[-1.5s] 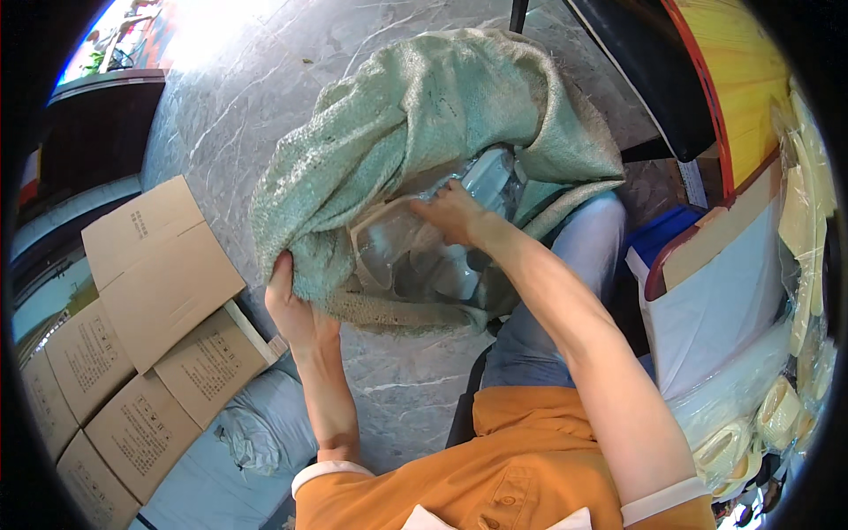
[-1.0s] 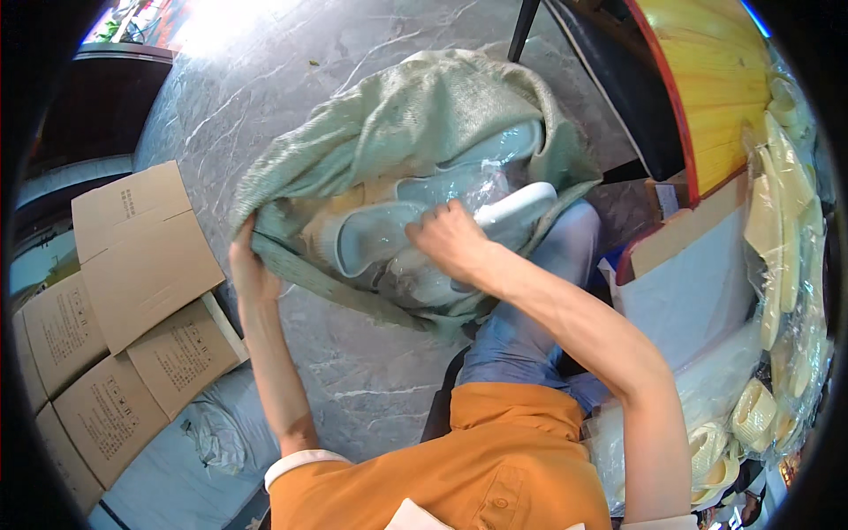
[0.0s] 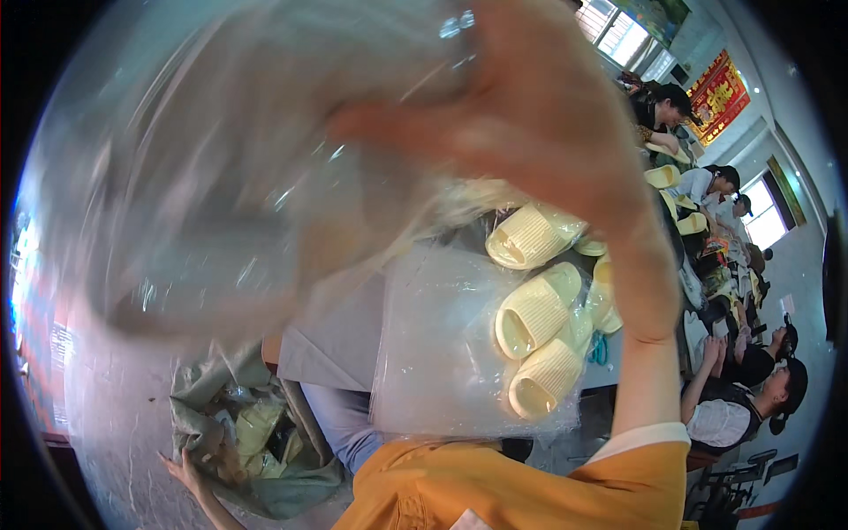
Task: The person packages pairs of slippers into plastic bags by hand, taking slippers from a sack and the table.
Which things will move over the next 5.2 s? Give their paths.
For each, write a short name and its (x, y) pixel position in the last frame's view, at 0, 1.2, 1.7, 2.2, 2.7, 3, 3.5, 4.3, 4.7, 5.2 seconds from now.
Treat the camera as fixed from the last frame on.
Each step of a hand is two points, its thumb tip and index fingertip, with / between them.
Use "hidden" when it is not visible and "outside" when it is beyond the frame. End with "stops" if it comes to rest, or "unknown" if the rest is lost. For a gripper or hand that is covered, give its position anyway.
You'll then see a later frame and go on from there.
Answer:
green woven sack: (249, 431) (289, 411) stops
bundle of bagged grey slippers: (278, 166) (480, 173) stops
pair of grey slippers: (265, 185) (480, 187) stops
pair of pale yellow slippers: (543, 342) (543, 342) (543, 342) (543, 349) (485, 357) (488, 354) (483, 361) (486, 357) (487, 353) (477, 356)
clear plastic bag: (537, 347) (537, 347) (537, 347) (535, 358) (476, 362) (478, 355) (474, 358) (473, 359) (478, 356) (468, 352)
clear plastic bag: (265, 185) (477, 187) stops
left hand: (178, 447)/(153, 450) (168, 321)/(159, 295) (442, 352)/(449, 312) (438, 310)/(447, 291) (415, 249)/(423, 238) (407, 256)/(415, 242) (408, 265)/(417, 249) (412, 322)/(424, 285) (410, 327)/(414, 308) (396, 335)/(399, 299)
right hand: (340, 117)/(374, 26) (540, 124)/(548, 105) (572, 349)/(576, 325) (558, 369)/(569, 333) (499, 411)/(495, 373) (584, 348)/(592, 329) (562, 293)/(559, 292) (578, 323)/(583, 304) (530, 383)/(533, 350) (517, 384)/(513, 355)

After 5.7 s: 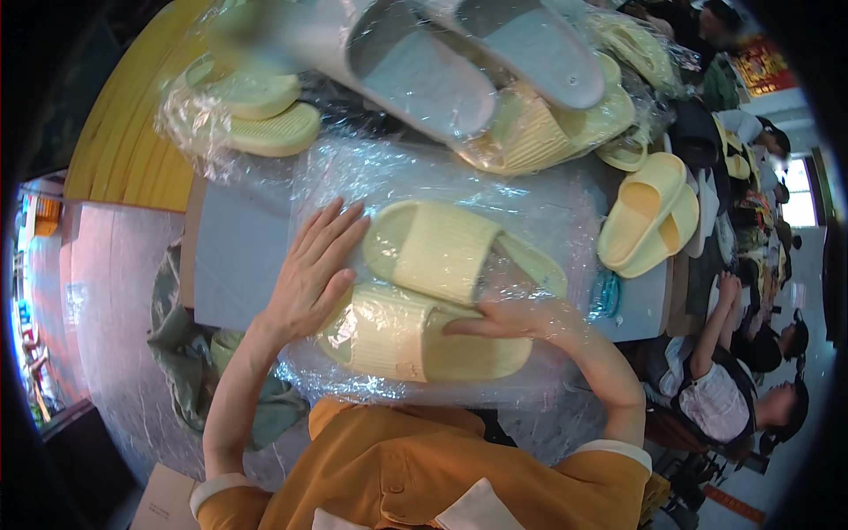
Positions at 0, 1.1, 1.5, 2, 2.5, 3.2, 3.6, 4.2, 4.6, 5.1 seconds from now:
pair of grey slippers: (457, 56) (457, 56) (457, 56) (457, 56) (457, 56) (457, 56) (457, 56) (445, 17) (456, 291) (425, 275)
pair of pale yellow slippers: (440, 291) (577, 309) (674, 322) (674, 279) (663, 280) (670, 285) (725, 329) stops
clear plastic bag: (453, 56) (453, 56) (453, 56) (453, 56) (453, 56) (453, 56) (453, 56) (440, 19) (448, 289) (420, 278)
left hand: (353, 271)/(359, 218) (378, 293)/(372, 227) (378, 296)/(374, 231) (382, 295)/(375, 230) (368, 293)/(377, 230) (385, 263)/(399, 207) (397, 262)/(404, 206) (402, 255)/(407, 201) (325, 177)/(351, 153) (362, 213)/(366, 161)
right hand: (448, 329)/(432, 274) (570, 330)/(581, 302) (681, 313)/(677, 318) (672, 293)/(681, 290) (666, 291)/(679, 291) (651, 316)/(670, 305) (587, 153)/(588, 129) (550, 12)/(564, 15) (515, 324)/(533, 311) (482, 295)/(489, 278)

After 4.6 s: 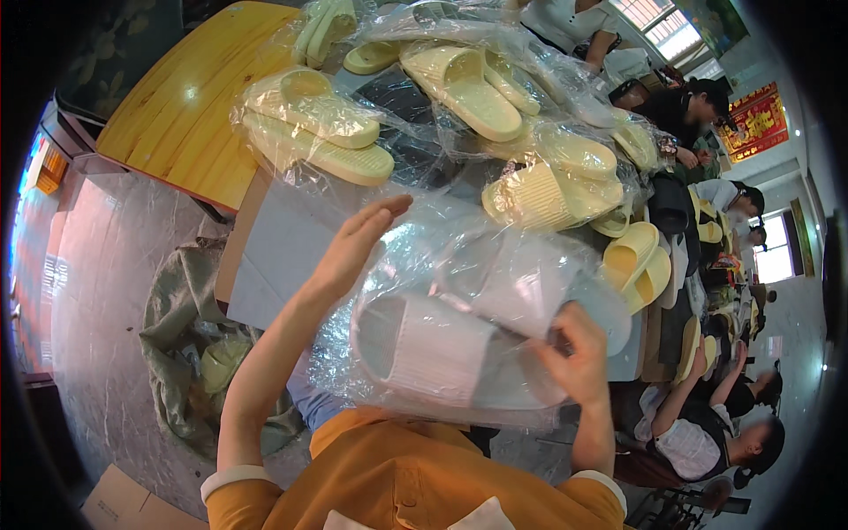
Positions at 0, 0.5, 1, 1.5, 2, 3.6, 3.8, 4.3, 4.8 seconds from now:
pair of grey slippers: (480, 321) (452, 307) (461, 313) (456, 314) (456, 319) (457, 319) (460, 318) (489, 307) (502, 313)
clear plastic bag: (474, 318) (446, 311) (459, 318) (454, 320) (456, 322) (445, 319) (454, 320) (462, 315) (466, 319)
left hand: (389, 212)/(406, 198) (417, 247)/(419, 207) (407, 243)/(412, 221) (403, 262)/(414, 215) (387, 240)/(390, 212) (379, 190)/(390, 169) (391, 224)/(406, 186) (391, 277)/(388, 230) (414, 277)/(423, 233)
right hand: (532, 342)/(547, 330) (502, 324)/(510, 309) (574, 321)/(577, 308) (582, 331)/(533, 323) (559, 356)/(541, 342) (476, 332)/(466, 314) (479, 333)/(465, 314) (502, 328)/(492, 305) (505, 332)/(496, 304)

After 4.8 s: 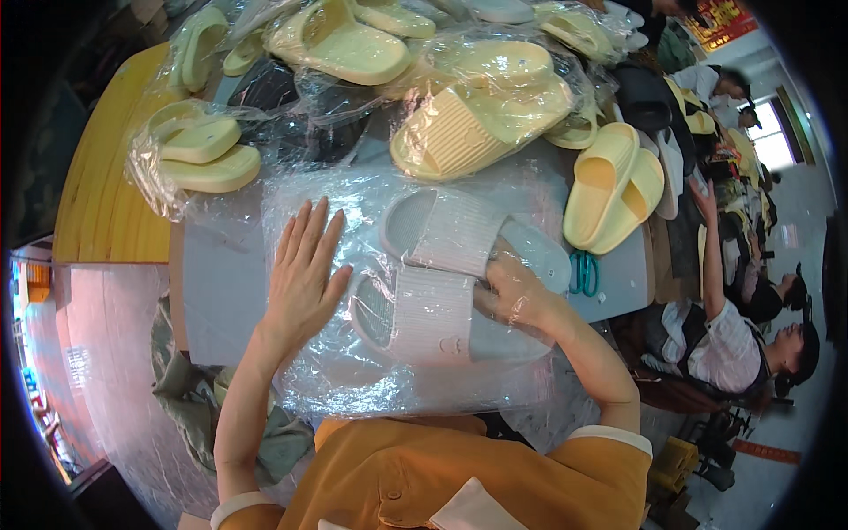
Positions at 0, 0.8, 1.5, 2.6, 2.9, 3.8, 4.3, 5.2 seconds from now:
pair of grey slippers: (453, 278) (638, 308) (640, 266) stops
nested pair of yellow slippers: (612, 188) (612, 188) (612, 188) (698, 215) (689, 189) (685, 205) stops
bagged pair of ribbed yellow slippers: (482, 109) (482, 109) (482, 109) (482, 109) (482, 109) (481, 104) (478, 104) (374, 283)
left hand: (344, 266)/(339, 215) (359, 280)/(352, 220) (357, 281)/(350, 222) (353, 281)/(348, 225) (357, 281)/(353, 223) (367, 279)/(365, 229) (375, 271)/(365, 210) (291, 191)/(285, 174)
right hand: (471, 295)/(453, 264) (645, 306)/(651, 297) (651, 260)/(654, 258) (697, 248)/(691, 242) (699, 210)/(694, 210) (532, 125)/(509, 101) (557, 160)/(541, 128) (425, 377)/(411, 372)

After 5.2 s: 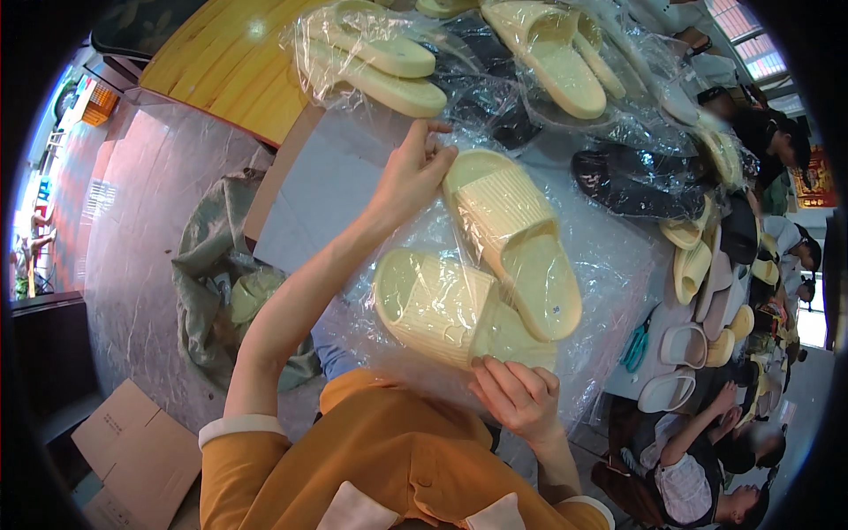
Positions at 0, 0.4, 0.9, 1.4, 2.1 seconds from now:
bagged pair of ribbed yellow slippers: (480, 272) (488, 278) (488, 279) (498, 282) (500, 283)
left hand: (453, 149)/(449, 131) (451, 155)/(456, 126) (448, 163)/(464, 135) (450, 168)/(473, 149) (445, 164)/(469, 145)
right hand: (488, 377)/(482, 368) (565, 393)/(567, 386) (607, 338)/(605, 319) (649, 345)/(654, 335) (648, 330)/(650, 327)

